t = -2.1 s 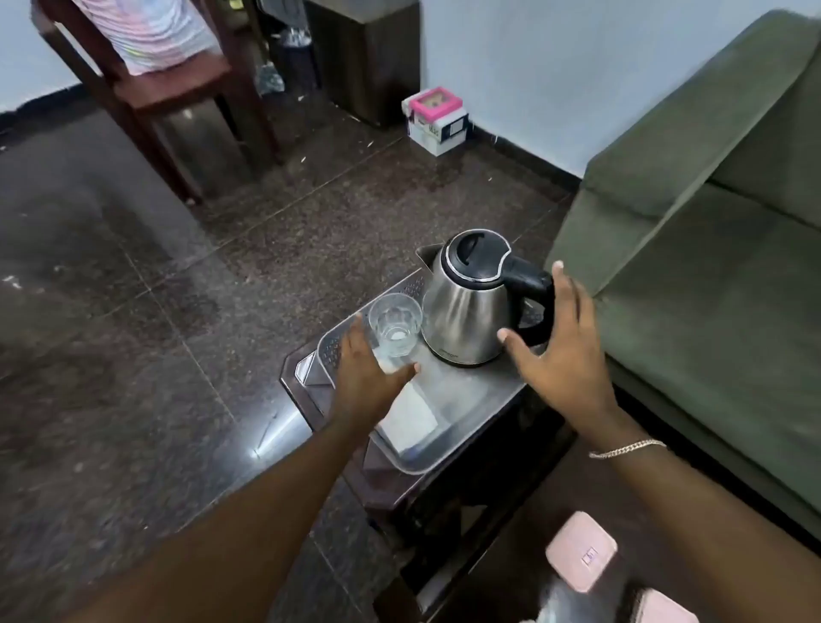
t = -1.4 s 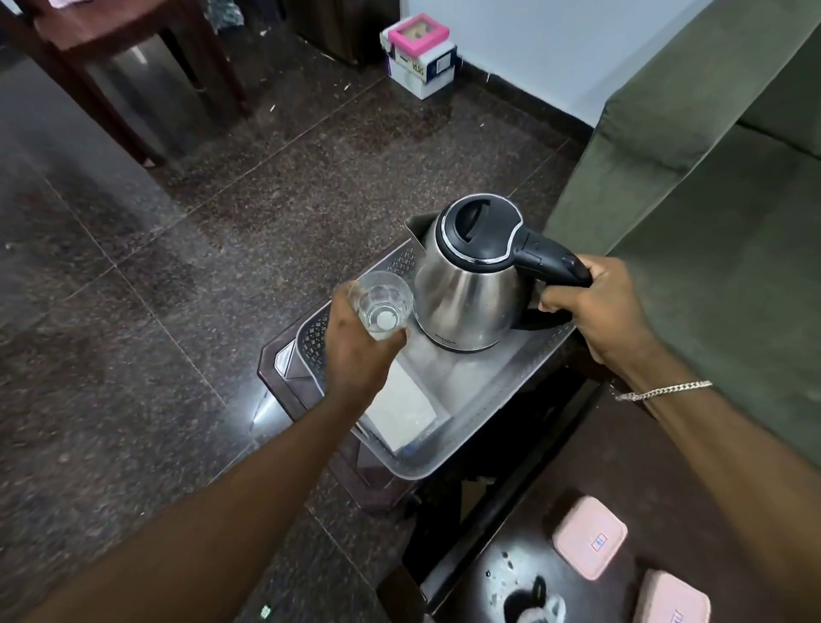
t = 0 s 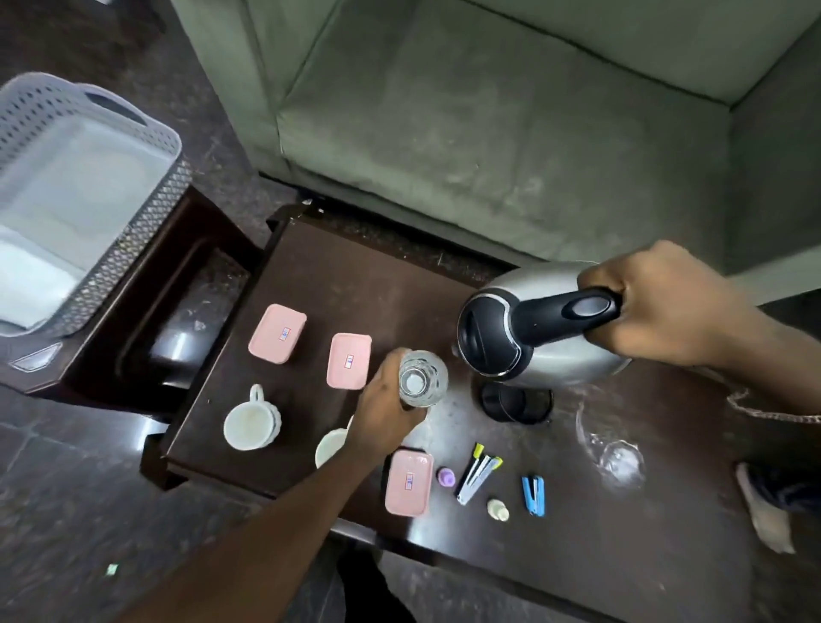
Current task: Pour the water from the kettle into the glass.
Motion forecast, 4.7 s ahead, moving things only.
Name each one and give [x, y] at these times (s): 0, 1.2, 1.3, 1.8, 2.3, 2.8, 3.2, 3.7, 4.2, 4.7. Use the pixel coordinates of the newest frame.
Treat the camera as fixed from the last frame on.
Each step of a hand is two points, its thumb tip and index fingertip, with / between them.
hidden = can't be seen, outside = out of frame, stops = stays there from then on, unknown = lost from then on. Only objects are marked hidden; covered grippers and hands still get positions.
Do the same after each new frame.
steel electric kettle with black handle: [539, 328] [561, 334] [566, 336] [583, 344] [583, 340] [575, 342] [564, 352] [548, 360] [203, 182] outside
left hand: [424, 413]/[413, 357] [428, 410]/[419, 358] [429, 410]/[419, 359] [433, 407]/[423, 362] [431, 411]/[423, 362] [431, 409]/[422, 361] [435, 428]/[396, 347] [473, 438]/[438, 343] [176, 270]/[132, 140] outside
right hand: [608, 327]/[628, 316] [621, 346]/[638, 331] [623, 347]/[640, 332] [623, 359]/[638, 339] [626, 349]/[644, 331] [618, 348]/[632, 331] [624, 356]/[641, 346] [621, 375]/[650, 370] [294, 222]/[308, 204] [31, 71]/[11, 37]

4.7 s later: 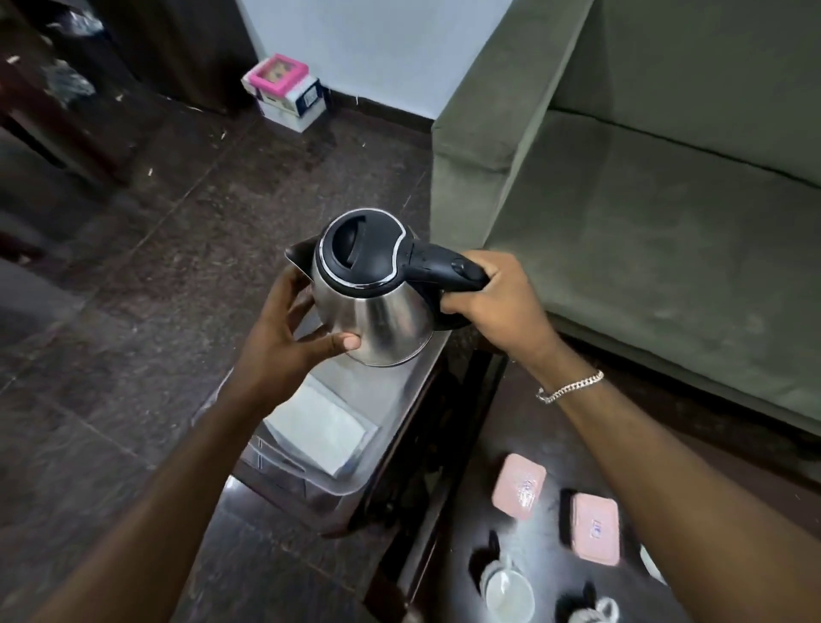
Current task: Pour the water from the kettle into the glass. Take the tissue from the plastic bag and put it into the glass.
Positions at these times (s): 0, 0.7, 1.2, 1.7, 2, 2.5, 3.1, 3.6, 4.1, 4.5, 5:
steel electric kettle with black handle: [376, 288] [368, 314] stops
clear plastic bag with blue zip: [318, 426] [318, 426] [326, 421] [435, 403] [544, 418] [680, 467] outside [767, 478] [750, 513] [752, 525] [738, 536]
white folded tissue: [316, 426] [316, 426] [326, 422] [447, 396] [570, 419] [685, 446] outside outside outside outside outside
left hand: [361, 337]/[320, 256] [319, 390]/[298, 334] [301, 391]/[284, 409] [441, 405]/[431, 399] [531, 415]/[513, 399] [632, 460]/[693, 466] outside [791, 519]/[817, 475] [786, 513]/[805, 464] [797, 528]/[815, 480] [786, 537]/[802, 489]
right hand: [444, 309]/[455, 297] [432, 331]/[438, 274] [333, 455]/[348, 420] [451, 412]/[449, 444] [647, 423]/[688, 389] outside/[794, 497] outside outside outside outside outside

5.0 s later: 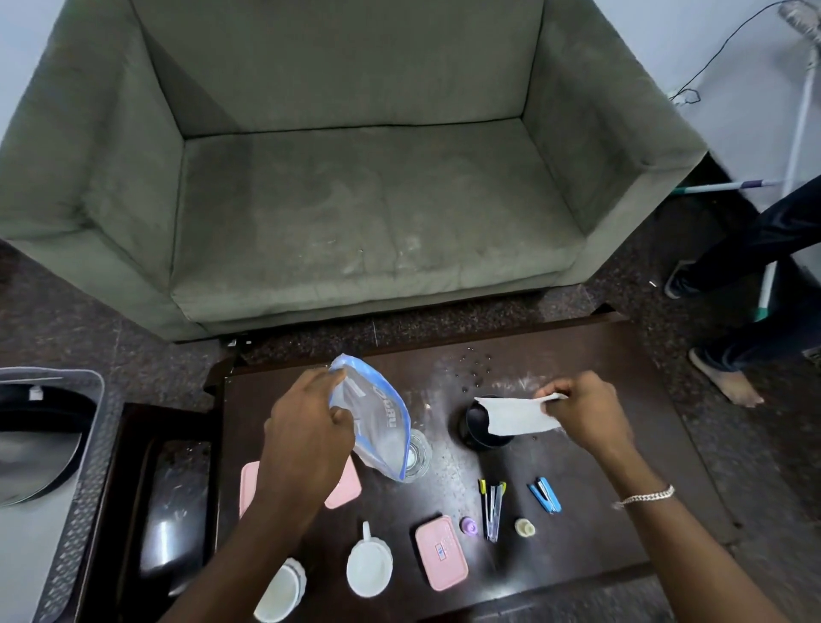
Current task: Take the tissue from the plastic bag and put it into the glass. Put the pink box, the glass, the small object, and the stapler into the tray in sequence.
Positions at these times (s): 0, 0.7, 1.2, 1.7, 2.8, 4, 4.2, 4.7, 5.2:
clear plastic bag with blue zip: [373, 419] [363, 417] [331, 384] [328, 403] [43, 493] outside outside outside outside
left hand: [332, 413]/[342, 369] [344, 386]/[343, 389] [324, 415]/[286, 364] [293, 412]/[271, 362] [49, 517]/[53, 460] outside outside outside [157, 534]/[145, 477]
right hand: [554, 410]/[536, 406] [372, 493]/[384, 435] [388, 344]/[395, 284] [393, 389]/[386, 353] [173, 463]/[145, 435] outside outside [8, 581]/outside [259, 488]/[245, 449]

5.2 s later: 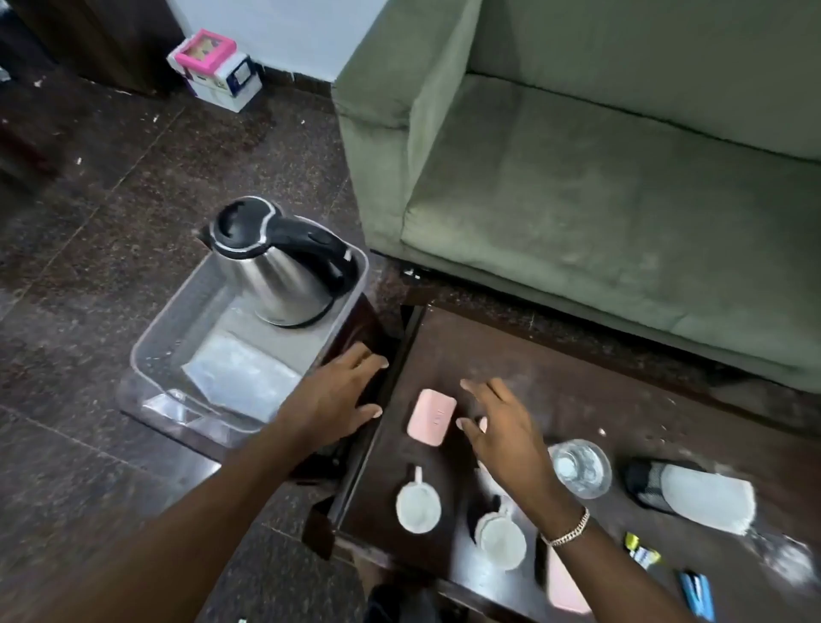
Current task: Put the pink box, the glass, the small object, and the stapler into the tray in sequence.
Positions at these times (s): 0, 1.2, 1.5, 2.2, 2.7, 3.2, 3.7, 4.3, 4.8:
pink lidded box: [431, 417] [406, 404] [307, 366] [227, 369] stops
pink lidded box: [484, 430] [456, 417] [358, 377] [262, 379] [261, 383] [269, 385] stops
white cup: [418, 506] [418, 506] [418, 506] [418, 506] [418, 506] [418, 506] [429, 519] [400, 494] [274, 396]
white cup: [500, 540] [500, 540] [500, 540] [500, 540] [500, 540] [499, 539] [498, 539] [468, 503] [364, 405]
left hand: [380, 412]/[385, 362] [391, 421]/[419, 368] [286, 400]/[316, 331] [203, 397]/[243, 335] [206, 400]/[248, 334] [368, 492]/[374, 419] [432, 541]/[437, 487] [398, 513]/[410, 469] [280, 426]/[288, 362]
right hand: [463, 423]/[463, 383] [451, 443]/[463, 376] [350, 406]/[366, 328] [242, 403]/[277, 340] [242, 412]/[276, 344] [420, 480]/[444, 433] [488, 570]/[497, 512] [464, 532]/[468, 476] [357, 432]/[366, 369]

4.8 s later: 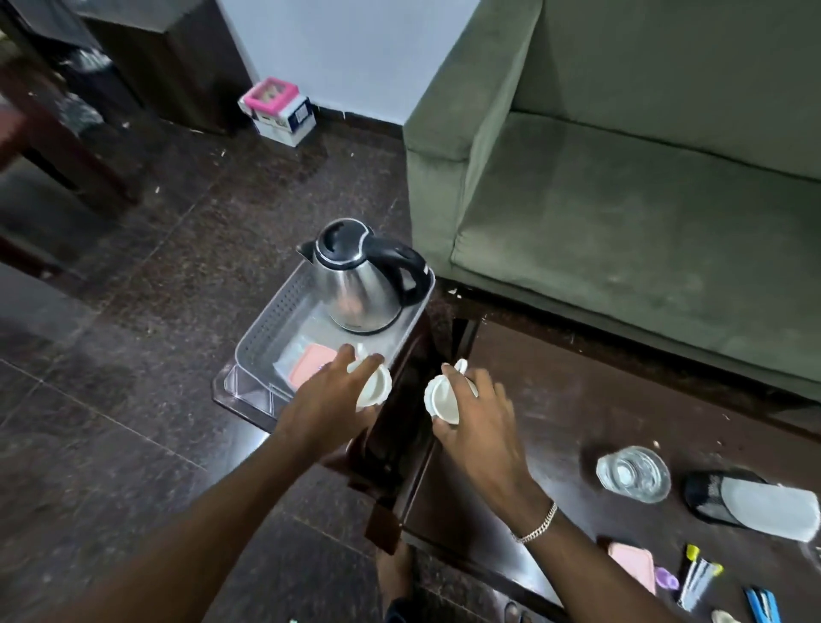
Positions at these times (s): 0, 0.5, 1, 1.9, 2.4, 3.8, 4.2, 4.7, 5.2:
pink lidded box: [632, 565] [632, 565] [632, 565] [633, 575] [633, 580] [279, 350] [278, 349] [280, 348] [273, 346]
white cup: [372, 384] [304, 316] [307, 302] stops
white cup: [445, 397] [369, 330] [369, 336] stops
small purple bottle: [666, 579] [666, 579] [666, 579] [666, 579] [664, 576] [364, 379] [349, 385] stops
left hand: [372, 412]/[379, 357] [302, 338]/[304, 294] [296, 328]/[312, 284] [566, 490]/[561, 458] outside/[636, 538] [278, 389]/[282, 321] [265, 377]/[286, 318] [266, 381]/[282, 322] [459, 403]/[452, 395]
right hand: [440, 420]/[447, 365] [354, 346]/[386, 317] [356, 355]/[384, 322] [609, 513]/[624, 490] [685, 597]/[676, 578] [360, 383]/[363, 377] [347, 396]/[352, 394] [362, 390]/[373, 368] [549, 487]/[558, 469]

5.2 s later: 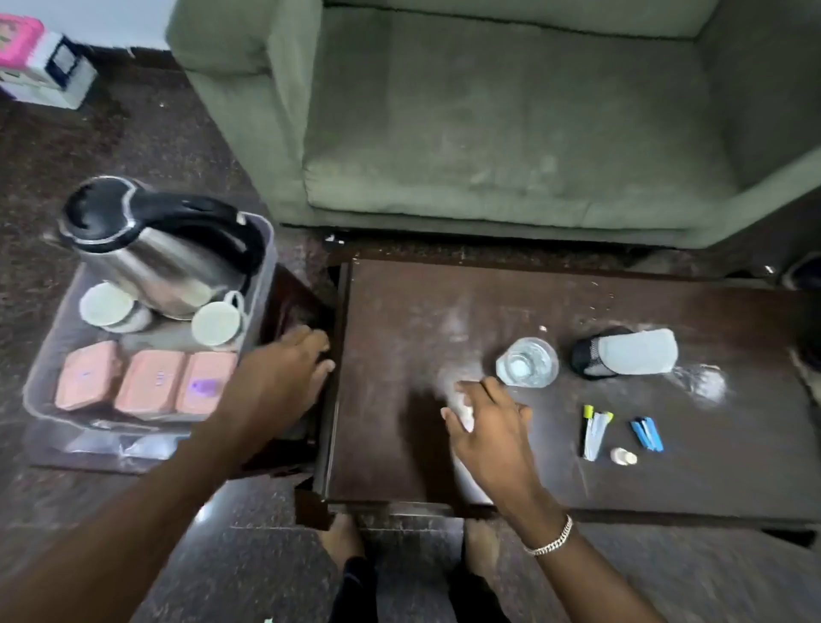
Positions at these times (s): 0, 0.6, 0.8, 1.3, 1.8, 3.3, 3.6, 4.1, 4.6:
small cream bottle: [623, 456] [623, 456] [623, 457] [621, 448] [519, 385] [205, 368] [205, 368] [205, 368] hidden
bunch of yellow-tipped sachets: [595, 433] [595, 433] [600, 427] [591, 422] [474, 374] [129, 370] [139, 374] [161, 384] hidden
left hand: [329, 363]/[320, 357] [608, 456]/[587, 429] [614, 445]/[588, 419] [597, 434]/[575, 418] [481, 385]/[460, 381] [150, 379]/[119, 368] [184, 347]/[161, 324] [477, 390]/[472, 344] [629, 447]/[633, 406]
right hand: [448, 412]/[453, 391] [635, 468]/[640, 451] [631, 461]/[634, 445] [623, 454]/[623, 445] [517, 393]/[517, 380] [221, 368]/[211, 351] [278, 358]/[275, 334] [518, 394]/[521, 370] [665, 457]/[671, 442]

